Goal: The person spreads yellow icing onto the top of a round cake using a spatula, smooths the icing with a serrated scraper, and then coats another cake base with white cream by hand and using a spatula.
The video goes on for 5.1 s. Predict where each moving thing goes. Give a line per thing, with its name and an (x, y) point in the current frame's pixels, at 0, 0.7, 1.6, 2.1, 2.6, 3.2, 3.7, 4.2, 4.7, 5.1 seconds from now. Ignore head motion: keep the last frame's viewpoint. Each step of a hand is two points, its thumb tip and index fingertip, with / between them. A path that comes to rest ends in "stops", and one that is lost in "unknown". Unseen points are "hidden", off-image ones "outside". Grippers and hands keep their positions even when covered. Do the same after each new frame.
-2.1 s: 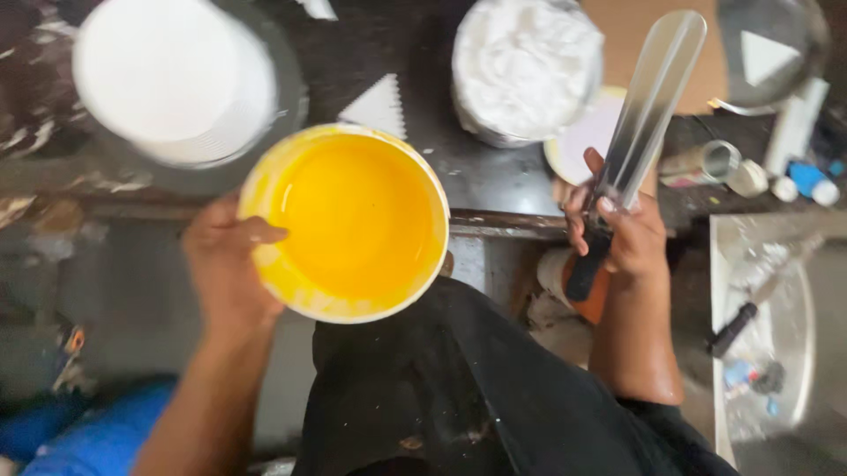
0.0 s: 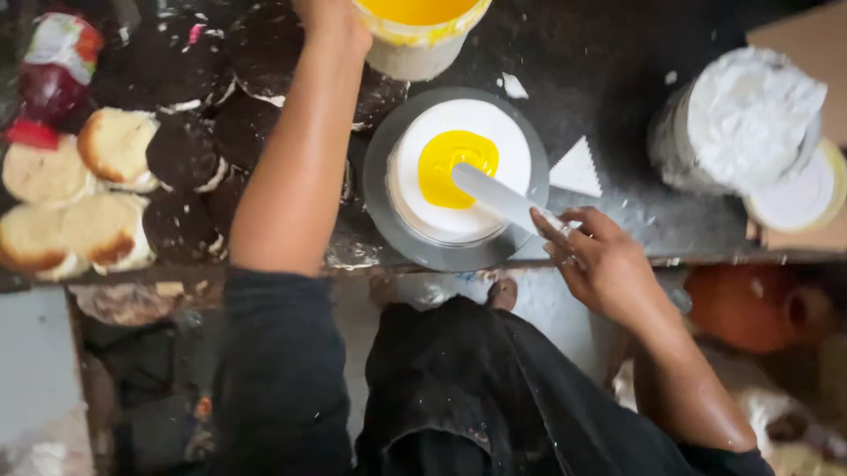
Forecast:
long metal spatula with black handle: (529, 216) (549, 248) (510, 235) (514, 237) (513, 240) (513, 244) (509, 248) (518, 235) (522, 232) (534, 222)
round frosted cake: (461, 171) (504, 160) (441, 189) (448, 191) (451, 193) (458, 188) (453, 190) (460, 195) stops
gray round cake turntable: (455, 180) (494, 170) (436, 196) (442, 197) (446, 196) (449, 192) (445, 193) (451, 197) stops
right hand: (552, 253)/(541, 219) (551, 269)/(553, 242) (525, 266)/(519, 238) (527, 267)/(524, 240) (526, 270)/(522, 244) (528, 274)/(523, 247) (522, 279)/(519, 250) (533, 264)/(533, 238) (535, 259)/(537, 235) (546, 255)/(551, 235)

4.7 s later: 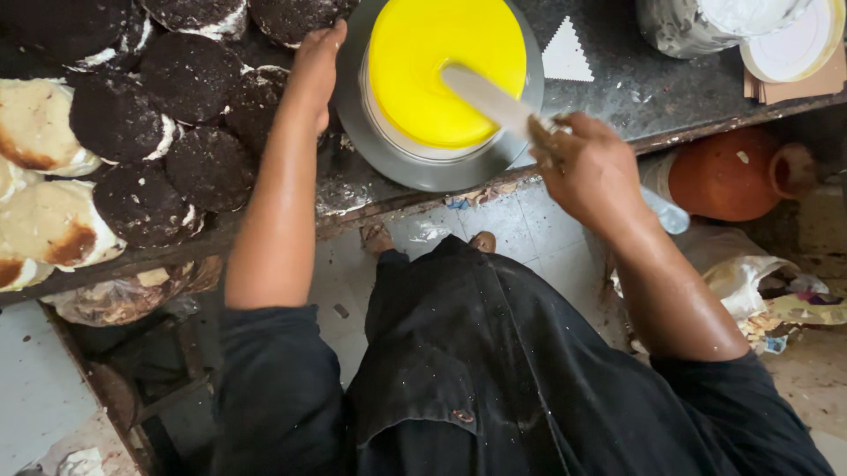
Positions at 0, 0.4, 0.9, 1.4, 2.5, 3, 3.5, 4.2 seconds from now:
long metal spatula with black handle: (524, 122) (536, 109) (515, 123) (514, 125) (509, 129) (509, 129) (513, 133) (512, 135)
left hand: (338, 27)/(335, 27) (347, 21)/(354, 30) (443, 210)/(444, 204) (395, 180)/(399, 179) (319, 169)/(369, 152) (329, 171)/(392, 158) (338, 175)/(399, 168) (330, 169)/(390, 158)
right hand: (542, 150)/(541, 122) (553, 144)/(557, 120) (532, 155)/(527, 123) (532, 158)/(525, 124) (527, 161)/(523, 129) (530, 163)/(524, 131) stops

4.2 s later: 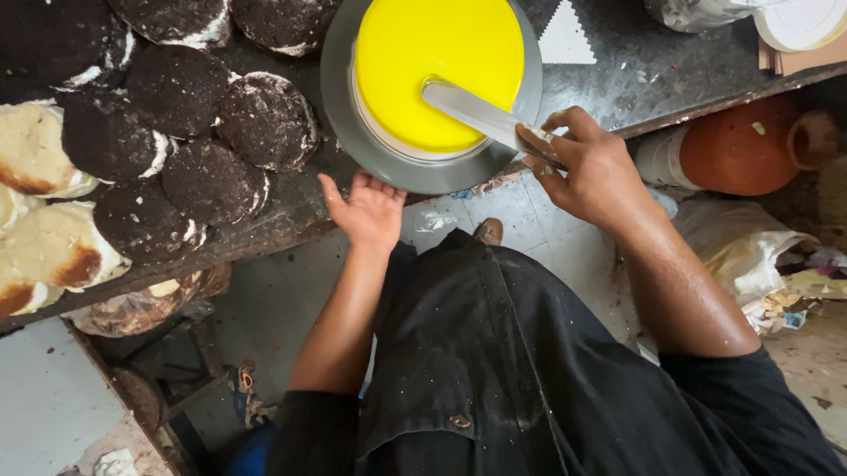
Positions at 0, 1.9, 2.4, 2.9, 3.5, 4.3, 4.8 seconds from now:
long metal spatula with black handle: (508, 130) outside outside (559, 50) stops
round frosted cake: (438, 77) (444, 73) (444, 73) (444, 73) (415, 86) (418, 98) (422, 96)
gray round cake turntable: (431, 86) (439, 87) (439, 87) (439, 87) (412, 97) (416, 110) (418, 107)
white triangular serrated scraper: (565, 38) (565, 38) (565, 38) (564, 38) (583, 113) (536, 109) (529, 121)
left hand: (325, 176)/(385, 160) (401, 174)/(414, 179) (365, 166)/(374, 176) (347, 136)/(358, 128) (306, 85)/(322, 82) (353, 196)/(369, 185) (279, 158)/(306, 143)
right hand: (528, 164)/(522, 132) outside outside (573, 43)/(615, 5) (584, 144)/(580, 137) (562, 136)/(560, 117) (552, 154)/(549, 134)

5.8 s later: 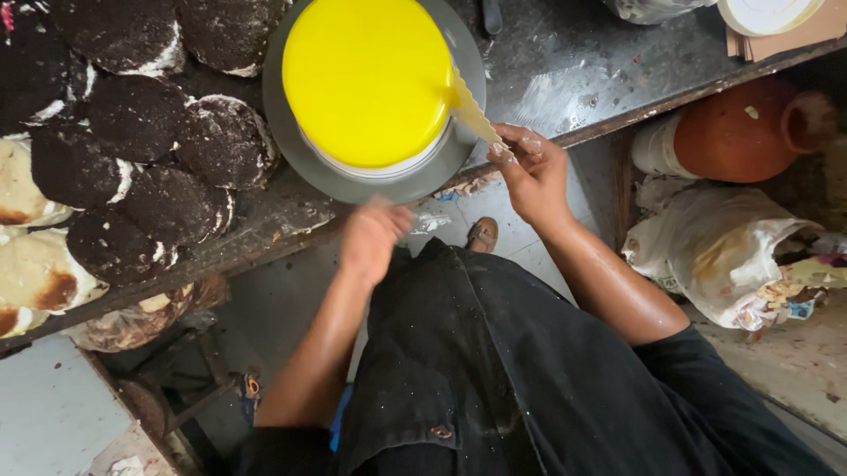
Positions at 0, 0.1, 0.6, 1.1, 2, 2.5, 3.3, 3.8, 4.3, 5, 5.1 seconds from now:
round frosted cake: (368, 85) (370, 85) (374, 86) (375, 90) (374, 90) (374, 93) (380, 94) (374, 94) (378, 92) stops
left hand: (378, 201)/(390, 195) (387, 198)/(399, 199) (322, 179)/(341, 174) (331, 183)/(345, 177) (400, 208)/(412, 211) (340, 183)/(355, 181) (333, 184)/(334, 185) (368, 200)/(380, 202) (406, 208)/(411, 213) (415, 220)/(416, 223) (361, 190)/(367, 192)
right hand: (494, 151)/(491, 129) (498, 151)/(494, 131) (497, 151)/(496, 132) (497, 156)/(493, 136) (491, 163)/(489, 141) (489, 167)/(489, 142) (491, 167)/(490, 141) (483, 168)/(484, 142) (477, 175)/(479, 143) stops

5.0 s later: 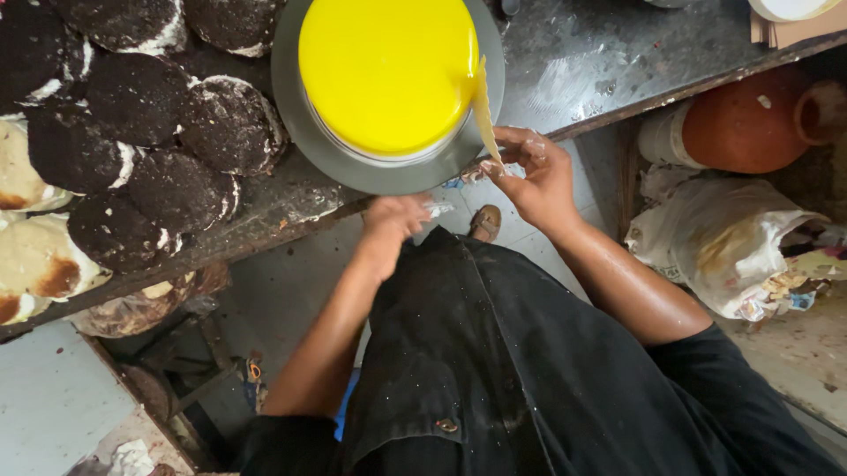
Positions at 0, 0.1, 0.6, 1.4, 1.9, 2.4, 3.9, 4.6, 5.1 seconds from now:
long metal spatula with black handle: (510, 7) (510, 7) (510, 7) outside outside (811, 13) outside (509, 85) (473, 158)
round frosted cake: (388, 75) (390, 75) (400, 72) (382, 114) (382, 114) (382, 114) (382, 114) (382, 114) (372, 119)
gray round cake turntable: (388, 82) (391, 81) (398, 79) (364, 122) stops
white triangular serrated scraper: (484, 111) (484, 112) (494, 145) (523, 98) stops
square gold cake board: hidden hidden hidden hidden hidden hidden outside (218, 350) (358, 240)
left hand: (419, 210)/(420, 213) (363, 179)/(369, 180) (307, 162)/(329, 147) (308, 168)/(314, 165) (369, 232)/(345, 218) (523, 285)/(495, 223) outside (262, 351)/(250, 349) (304, 264)/(311, 241)
right hand: (486, 167)/(490, 132) (487, 167)/(491, 132) (520, 181)/(522, 161) outside (521, 22)/outside (726, 60)/outside outside (555, 131)/(549, 106) (495, 163)/(474, 136)

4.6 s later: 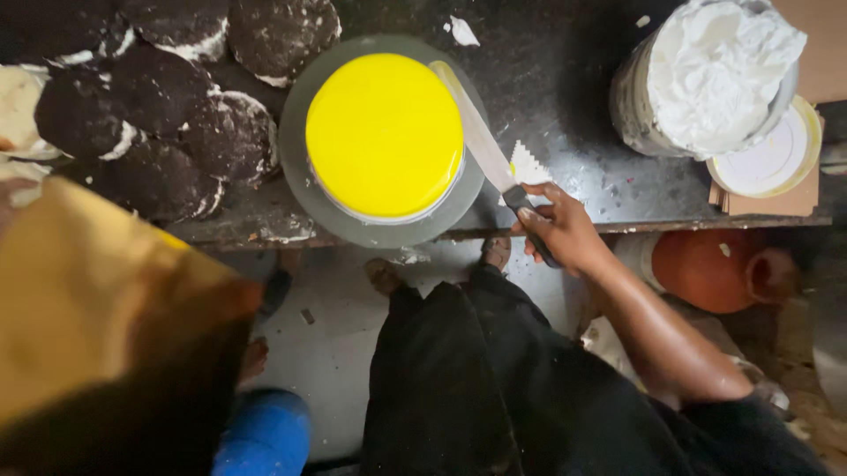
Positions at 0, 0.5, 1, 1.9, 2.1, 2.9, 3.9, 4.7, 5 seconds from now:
long metal spatula with black handle: (492, 159) (448, 205) (420, 238) (430, 198) (429, 220) (340, 306) (666, 190) (597, 205) (602, 194)
round frosted cake: (385, 138) (363, 147) (339, 168) (331, 169) (323, 185) (231, 331) (374, 121) outside outside
square gold cake board: (119, 324) (312, 256) (324, 266) (320, 259) (323, 262) (250, 320) (342, 140) outside outside
left hand: (168, 340)/(155, 334) (248, 263)/(265, 242) (258, 265)/(282, 242) (248, 266)/(270, 241) (251, 270)/(273, 243) (190, 370)/(199, 343) (242, 177)/(281, 134) (320, 3)/outside (316, 3)/outside
right hand: (522, 212)/(524, 190) (462, 223)/(451, 194) (466, 255)/(450, 233) (442, 214)/(420, 184) (436, 237)/(415, 208) (360, 314)/(332, 298) (717, 266)/(712, 228) (621, 252)/(597, 224) (638, 239)/(606, 213)

